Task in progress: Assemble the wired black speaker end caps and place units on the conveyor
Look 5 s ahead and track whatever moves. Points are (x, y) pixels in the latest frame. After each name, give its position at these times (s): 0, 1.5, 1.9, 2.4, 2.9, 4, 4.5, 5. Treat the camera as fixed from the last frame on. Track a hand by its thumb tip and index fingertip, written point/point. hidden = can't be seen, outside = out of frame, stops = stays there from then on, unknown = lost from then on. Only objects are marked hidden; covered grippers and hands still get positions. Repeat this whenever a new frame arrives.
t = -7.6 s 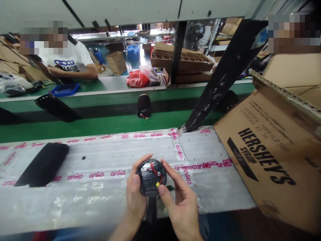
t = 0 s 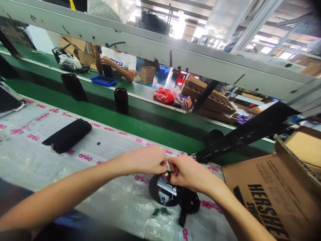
black cylindrical speaker: (165, 188) (169, 188) (166, 185) (163, 180) (163, 180) (164, 184) (162, 189) (162, 178)
left hand: (161, 167)/(155, 176) (163, 175)/(170, 171) (163, 171)/(165, 171) (169, 162)/(164, 164) (166, 165)/(164, 169) (162, 168)/(162, 171) (152, 194)/(163, 173) (163, 196)/(164, 161)
right hand: (176, 177)/(176, 176) (176, 176)/(167, 172) (178, 175)/(171, 172) (175, 168)/(173, 169) (174, 172)/(172, 173) (175, 196)/(175, 178) (176, 191)/(185, 198) (179, 174)/(178, 175)

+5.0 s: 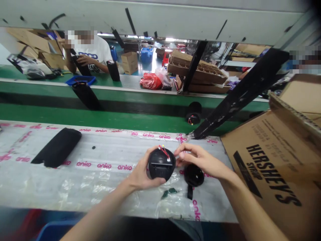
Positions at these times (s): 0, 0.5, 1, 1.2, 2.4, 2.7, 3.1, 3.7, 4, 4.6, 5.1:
black cylindrical speaker: (161, 165) (167, 156) (169, 164) (165, 168) (167, 164) (166, 162) (171, 163) stops
black end cap with strap: (194, 175) (194, 175) (194, 175) (194, 175) (194, 175) (194, 175) (194, 172) (199, 160) (200, 151) (196, 152) (195, 153)
left hand: (165, 181)/(161, 148) (172, 164)/(162, 138) (171, 175)/(165, 149) (163, 177)/(155, 154) (163, 172)/(160, 153) (160, 160)/(160, 157) (172, 154)/(170, 154) (178, 154)/(176, 157) (180, 153)/(182, 153) (182, 154)/(182, 156) (179, 153)/(181, 154)
right hand: (176, 158)/(176, 158) (173, 160)/(176, 143) (173, 172)/(177, 151) (170, 177)/(173, 152) (172, 170)/(174, 151) (198, 173)/(197, 158) (190, 179)/(192, 162) (206, 155)/(189, 147) (207, 149)/(195, 137) (201, 158)/(188, 138) (201, 160)/(192, 140)

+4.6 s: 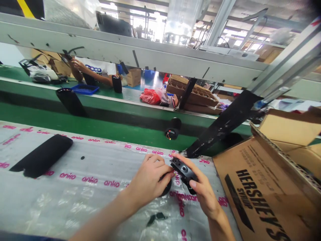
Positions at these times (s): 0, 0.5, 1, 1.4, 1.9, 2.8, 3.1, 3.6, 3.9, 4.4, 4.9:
black cylindrical speaker: (164, 183) (162, 182) (162, 183) (163, 183) (161, 182) (160, 184) (158, 183) (154, 184) (151, 185) (155, 184) (155, 184)
black end cap with strap: (185, 173) (184, 175) (183, 175) (182, 176) (181, 179) (177, 181) (174, 179) (161, 180) (156, 181) (159, 179) (159, 181)
left hand: (172, 174)/(172, 176) (169, 172)/(171, 173) (170, 174)/(170, 173) (169, 173)/(171, 176) (169, 177)/(168, 179) (167, 176)/(167, 178) (163, 175)/(168, 175) (161, 176)/(167, 170) (148, 166)/(158, 162) (150, 170)/(160, 166) (151, 204)/(154, 166)
right hand: (190, 180)/(179, 158) (191, 183)/(183, 160) (190, 183)/(181, 161) (184, 182)/(182, 161) (191, 182)/(182, 162) (180, 190)/(179, 162) (174, 191)/(177, 161) (170, 194)/(166, 163) (158, 198)/(162, 168) (169, 181)/(170, 171) (171, 180)/(168, 170)

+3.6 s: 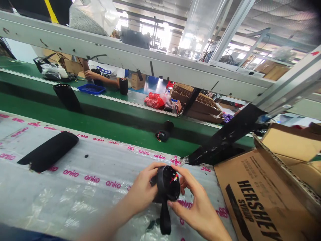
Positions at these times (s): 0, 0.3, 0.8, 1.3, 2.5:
black cylindrical speaker: (159, 187) (156, 188) (161, 185) (162, 186) (168, 187)
black end cap with strap: (169, 183) (162, 184) (162, 184) (162, 186) (165, 188)
left hand: (166, 180)/(172, 174) (154, 169)/(163, 166) (155, 173)/(164, 170) (154, 208)/(159, 170) (154, 171)/(165, 173)
right hand: (173, 199)/(171, 167) (162, 202)/(166, 172) (173, 185)/(173, 176) (175, 184)/(171, 175) (174, 193)/(173, 176)

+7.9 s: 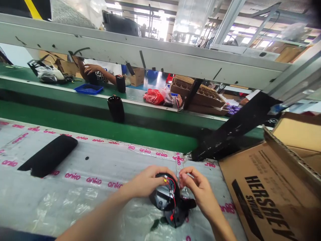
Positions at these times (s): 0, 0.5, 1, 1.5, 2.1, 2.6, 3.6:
left hand: (168, 185)/(179, 184) (169, 184)/(177, 178) (167, 184)/(171, 171) (168, 184)/(170, 173) (170, 182)/(170, 178) (169, 183)/(170, 178) (165, 178)/(164, 182)
right hand: (182, 174)/(180, 178) (173, 181)/(177, 183) (174, 177)/(170, 173) (173, 177)/(170, 179) (174, 179)/(169, 183) (173, 173)/(177, 175) (180, 182)/(178, 189)

